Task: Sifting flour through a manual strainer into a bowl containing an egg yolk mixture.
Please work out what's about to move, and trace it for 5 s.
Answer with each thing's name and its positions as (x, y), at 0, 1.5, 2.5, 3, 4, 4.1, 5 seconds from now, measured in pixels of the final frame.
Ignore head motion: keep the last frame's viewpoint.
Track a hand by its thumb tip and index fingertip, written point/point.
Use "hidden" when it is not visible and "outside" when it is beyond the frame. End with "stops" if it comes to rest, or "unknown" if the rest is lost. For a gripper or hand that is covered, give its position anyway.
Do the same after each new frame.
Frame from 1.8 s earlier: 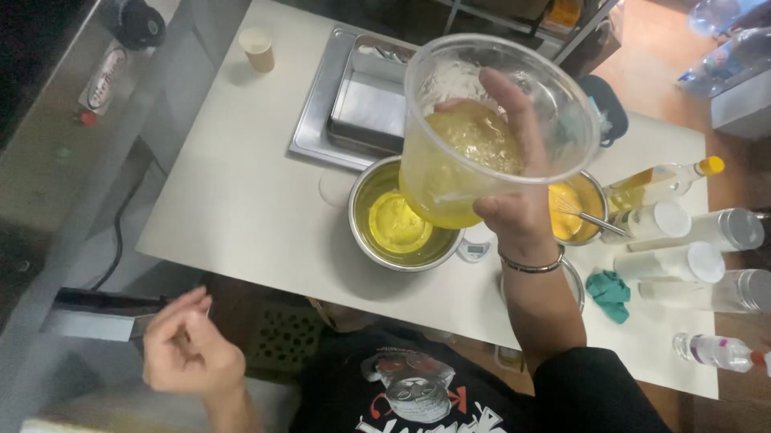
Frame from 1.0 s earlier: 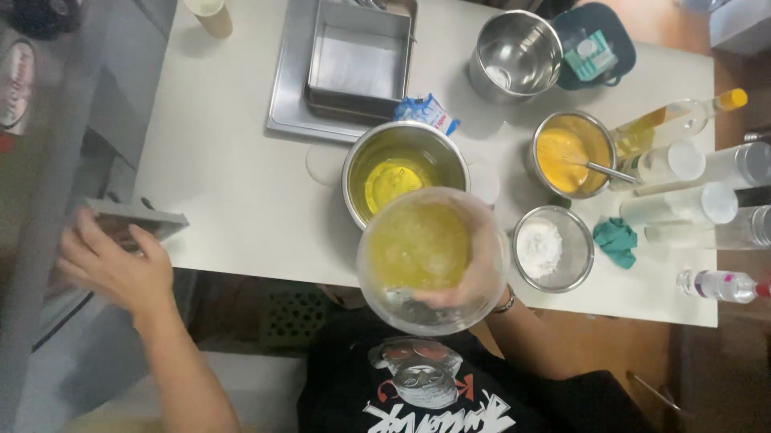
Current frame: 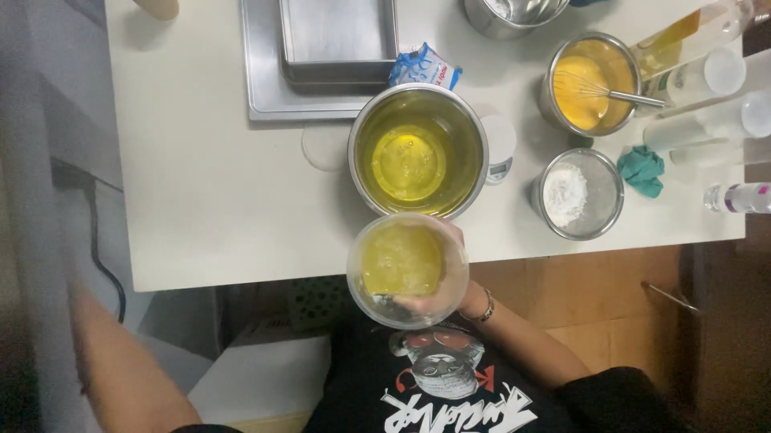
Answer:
clear plastic tub of egg whites: (406, 269) (238, 184) stops
labelled jar with white lid: (696, 79) (696, 79) (696, 79) (696, 79) (696, 79) (696, 79) outside
clear jar with silver lid: (723, 154) (723, 154) (723, 154) (723, 154) (723, 154) (723, 154) (763, 126)
right hand: (398, 299)/(412, 224) (447, 281)/(447, 280) (472, 405)/(470, 402) (463, 391)/(460, 393) (705, 290)/(710, 283) (768, 242)/outside outside

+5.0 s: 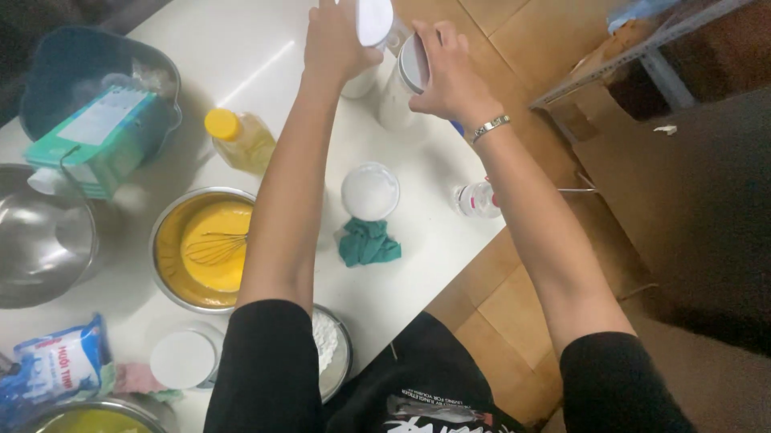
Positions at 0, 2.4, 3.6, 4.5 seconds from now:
labelled jar with white lid: (366, 42) (337, 86) stops
clear jar with silver lid: (407, 79) (425, 56) stops
teal cloth: (367, 243) (358, 184) (353, 221) (353, 221)
green lime: (273, 261) (273, 261) (272, 185) hidden
steel bowl of egg yolk mixture: (211, 249) (211, 249) (211, 249) (243, 242)
steel bowl of flour: (323, 351) (323, 351) (313, 337) (293, 362)
right hand: (419, 103)/(416, 25) (363, 209)/(355, 199) (269, 203)/(269, 176) unknown

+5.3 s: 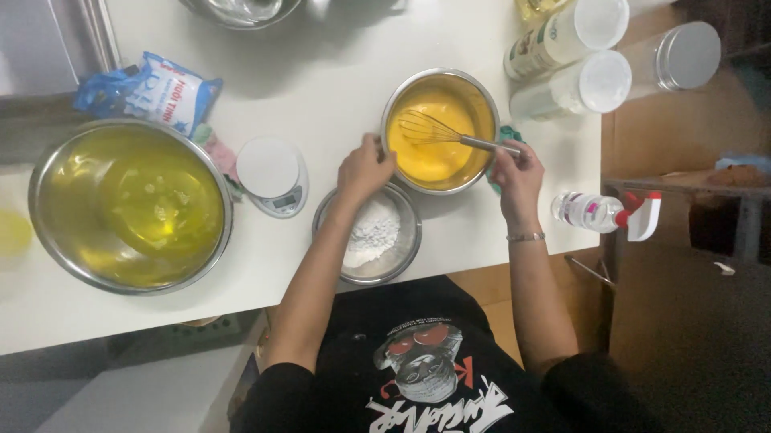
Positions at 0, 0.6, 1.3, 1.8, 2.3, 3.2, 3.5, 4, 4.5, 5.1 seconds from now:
steel bowl of egg yolk mixture: (440, 131) (434, 141) (444, 178) (448, 199) stops
metal whisk: (461, 138) (472, 144) (468, 153) (468, 153) (468, 153) (468, 153) (468, 153) (507, 199) (520, 239) (534, 248)
steel bowl of flour: (371, 232) (366, 240) (328, 246) (339, 232) stops
mesh strainer with red handle: hidden hidden hidden hidden hidden (485, 318) (470, 338) (465, 207) (458, 203) (442, 202)
left hand: (394, 158)/(379, 143) (315, 214)/(312, 223) (293, 285)/(298, 269) (385, 269)/(392, 283) (479, 173)/(471, 168) (467, 338)/(472, 333) (447, 352)/(453, 346) (503, 215)/(490, 215) (489, 168)/(476, 173) (442, 234)/(442, 240)
right hand: (499, 149)/(501, 144) (506, 141)/(508, 141) (492, 184)/(493, 169) (527, 265)/(518, 265) (489, 361)/(486, 355) (494, 341)/(503, 326) (558, 284)/(557, 276) (542, 195)/(544, 192) (504, 245)/(517, 231) (463, 260)/(457, 264)

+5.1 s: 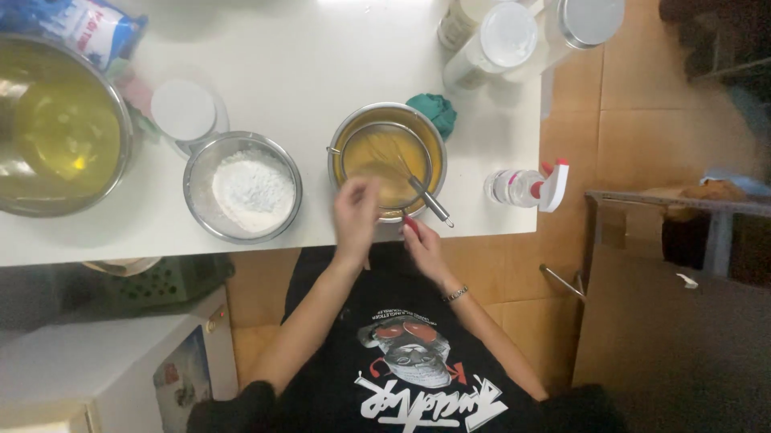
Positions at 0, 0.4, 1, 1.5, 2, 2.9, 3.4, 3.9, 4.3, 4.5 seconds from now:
steel bowl of flour: (242, 186) (235, 182) (217, 171) (301, 137) (325, 145) (301, 144) (277, 147) (280, 145) (273, 145) (270, 144)
mesh strainer with red handle: (385, 166) (373, 161) (375, 166) (376, 159) (373, 159) (374, 157) (374, 156) (368, 158) (374, 155) (374, 155)
left hand: (369, 184)/(371, 192) (230, 234)/(232, 230) (173, 220)/(186, 196) (296, 199)/(286, 199) (350, 212)/(338, 209) (288, 204)/(281, 206) (258, 209)/(254, 208) (263, 209)/(257, 209) (259, 209)/(252, 209) (257, 210)/(250, 209)
right hand: (406, 227)/(401, 232) (400, 224)/(394, 238) (396, 228)/(388, 242) (387, 224)/(379, 234) (385, 225)/(377, 234) (389, 223)/(381, 236) stops

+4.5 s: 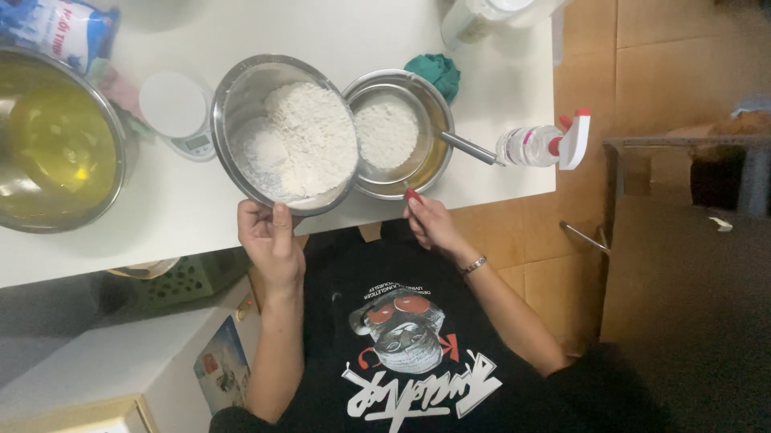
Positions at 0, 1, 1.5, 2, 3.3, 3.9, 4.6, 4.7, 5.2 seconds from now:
steel bowl of flour: (284, 135) (284, 138) (291, 134) (291, 132) (311, 130) (308, 128) (333, 125) (340, 127) (353, 125)
left hand: (280, 205)/(272, 205) (269, 203)/(264, 201) (279, 201)/(273, 200) (279, 201)/(273, 199) (303, 198)/(295, 198) (306, 196)/(296, 201) (360, 197)/(348, 197) (368, 198)/(357, 197) (378, 196)/(367, 195)

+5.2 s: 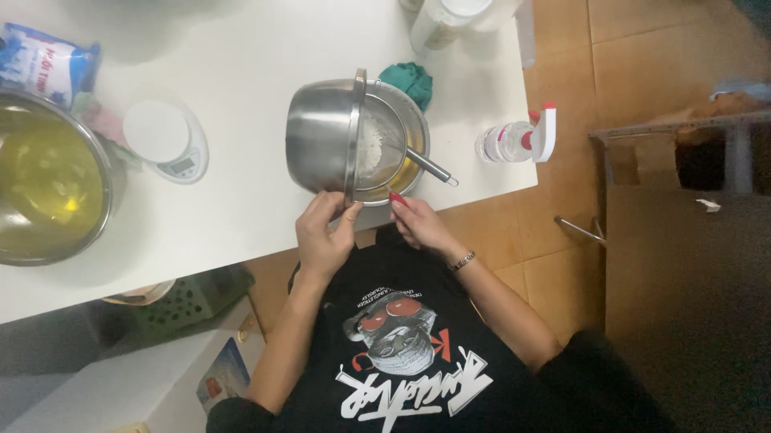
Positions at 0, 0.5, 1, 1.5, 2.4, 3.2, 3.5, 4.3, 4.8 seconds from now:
metal whisk: (407, 152) (407, 152) (407, 152) (407, 152) (407, 152) (407, 152) (407, 152) (407, 152) (441, 131)
steel bowl of flour: (328, 137) (325, 134) (330, 127) (342, 133) (311, 128) (286, 136) (262, 138) (246, 172) (241, 165)
left hand: (358, 203)/(347, 203) (356, 200)/(345, 199) (358, 200)/(346, 199) (360, 203)/(351, 197) (340, 200)/(328, 201) (284, 204)/(276, 207) (251, 205)/(246, 205) (212, 215)/(222, 196) (469, 138)/(476, 105)

